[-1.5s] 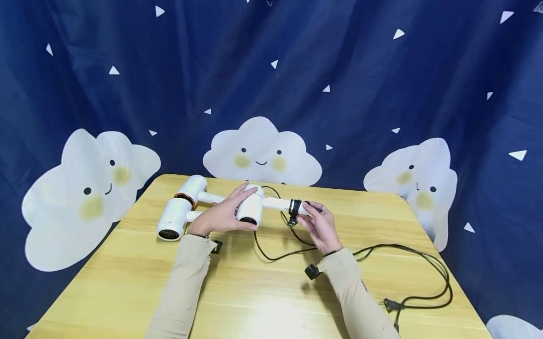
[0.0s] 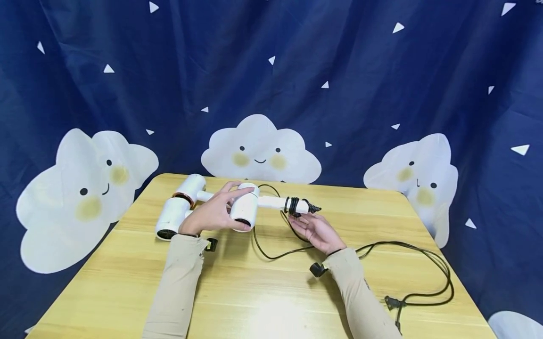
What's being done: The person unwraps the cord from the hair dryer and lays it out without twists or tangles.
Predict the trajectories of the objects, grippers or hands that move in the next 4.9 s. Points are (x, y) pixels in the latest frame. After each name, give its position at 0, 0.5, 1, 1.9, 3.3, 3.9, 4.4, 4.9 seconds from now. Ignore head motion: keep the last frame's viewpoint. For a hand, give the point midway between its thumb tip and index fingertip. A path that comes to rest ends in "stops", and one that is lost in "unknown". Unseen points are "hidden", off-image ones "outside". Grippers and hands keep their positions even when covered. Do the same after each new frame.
small white hair dryer with black cord: (260, 202) (265, 207) (267, 209) (254, 199) (249, 192) (252, 194) (254, 196) (255, 198)
left hand: (250, 209) (256, 213) (259, 215) (246, 206) (238, 200) (241, 203) (244, 204) (246, 206)
right hand: (298, 215) (311, 208) (323, 199) (315, 199) (291, 234) (299, 226) (310, 212) (326, 201)

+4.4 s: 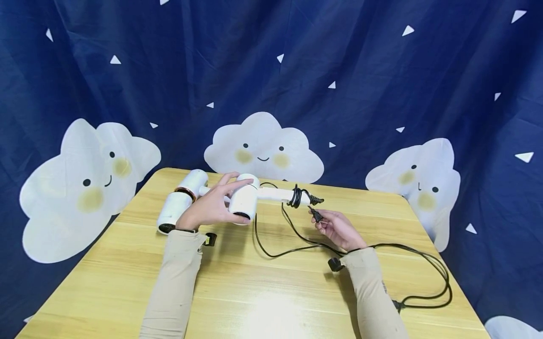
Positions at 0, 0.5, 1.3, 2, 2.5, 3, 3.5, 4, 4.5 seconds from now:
right hand: (313, 212) (330, 201) (333, 194) (319, 204) (313, 212) (310, 215) (316, 209) (328, 200) (333, 192)

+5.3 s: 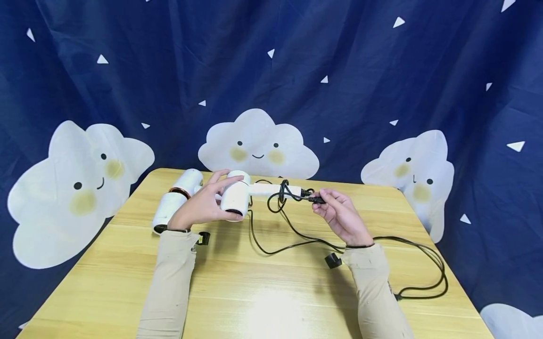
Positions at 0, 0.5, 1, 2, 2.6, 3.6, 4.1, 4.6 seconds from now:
right hand: (317, 194) (309, 200) (304, 207) (319, 200) (325, 191) (324, 184) (313, 195) (305, 208)

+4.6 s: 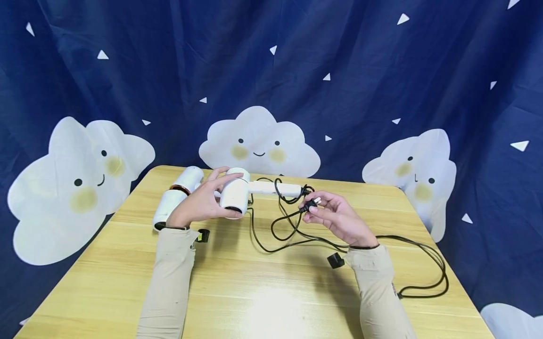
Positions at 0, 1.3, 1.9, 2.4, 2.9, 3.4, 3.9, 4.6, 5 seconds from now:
right hand: (307, 206) (325, 200) unknown

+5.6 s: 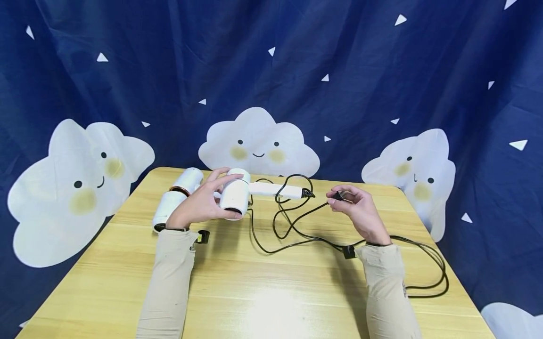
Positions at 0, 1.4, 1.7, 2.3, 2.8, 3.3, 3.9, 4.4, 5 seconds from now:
small white hair dryer with black cord: (250, 189) (257, 193) (256, 193) (257, 193) (255, 193) (252, 192) (250, 191) (246, 188) (231, 193)
left hand: (240, 197) (247, 200) (246, 200) (248, 200) (246, 199) (243, 198) (240, 197) (236, 197) (221, 198)
right hand: (329, 197) (337, 185) (340, 184) (341, 192) (372, 192) (361, 216) (384, 200) (399, 182) (453, 186)

